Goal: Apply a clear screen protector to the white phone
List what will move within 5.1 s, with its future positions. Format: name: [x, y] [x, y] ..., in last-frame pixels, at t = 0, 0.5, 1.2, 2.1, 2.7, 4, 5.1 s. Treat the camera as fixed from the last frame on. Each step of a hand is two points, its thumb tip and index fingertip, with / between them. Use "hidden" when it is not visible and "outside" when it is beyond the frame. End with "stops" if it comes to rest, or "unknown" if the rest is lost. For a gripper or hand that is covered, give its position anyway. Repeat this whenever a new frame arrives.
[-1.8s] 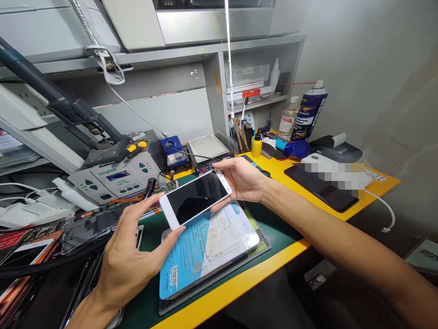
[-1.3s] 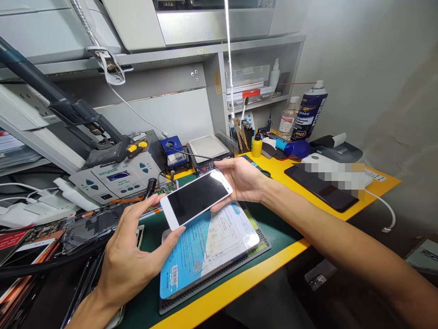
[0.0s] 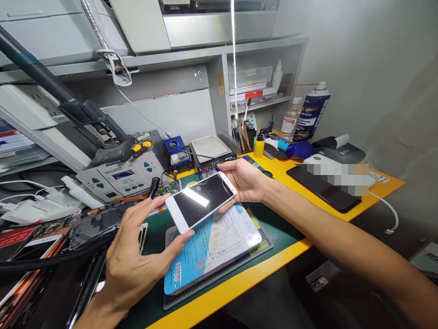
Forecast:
white smartphone: [202, 200] [202, 198] [211, 224] [205, 254] stops
clear screen protector: hidden hidden hidden hidden [91, 226] [147, 271] outside
right hand: [216, 169]/[206, 179] [217, 170]/[205, 182] [212, 177]/[223, 201] [213, 177]/[224, 193] [215, 179]/[224, 191] [195, 271]/[175, 277] outside

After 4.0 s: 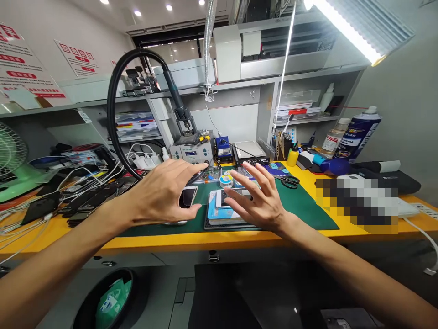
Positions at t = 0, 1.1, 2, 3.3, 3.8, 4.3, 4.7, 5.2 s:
clear screen protector: [214, 187] [196, 227] [210, 256] [214, 240] [215, 241] [214, 239] [209, 219] [198, 220]
left hand: [196, 200]/[206, 168] [212, 226]/[212, 242] [217, 248]/[214, 264] [207, 234]/[204, 251] [208, 235]/[205, 252] [207, 235]/[205, 253] [210, 231]/[209, 215] [195, 205]/[215, 197]
right hand: [231, 202]/[225, 194] [217, 215]/[217, 217] [218, 228]/[223, 238] [225, 229]/[224, 234] [225, 231]/[223, 235] [228, 231]/[234, 234] [228, 231]/[230, 231] [208, 242]/[201, 235]

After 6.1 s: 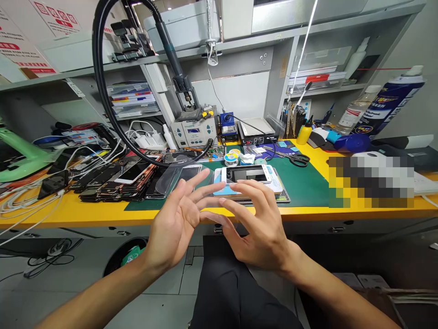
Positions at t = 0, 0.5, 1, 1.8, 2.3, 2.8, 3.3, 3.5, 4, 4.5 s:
clear screen protector: [190, 186] [197, 186] [215, 185] [245, 155] [250, 152] [245, 154] [244, 163] stops
left hand: [187, 177]/[210, 169] [207, 190]/[210, 171] [199, 180]/[213, 177] [220, 166]/[230, 159] [217, 166]/[225, 147] [226, 157]/[225, 156] [225, 161]/[225, 164] stops
right hand: [228, 217]/[220, 205] [245, 194]/[243, 173] [253, 192]/[246, 194] [275, 139]/[265, 152] [267, 148]/[261, 145] [261, 149]/[261, 149] [261, 155]/[261, 156] stops

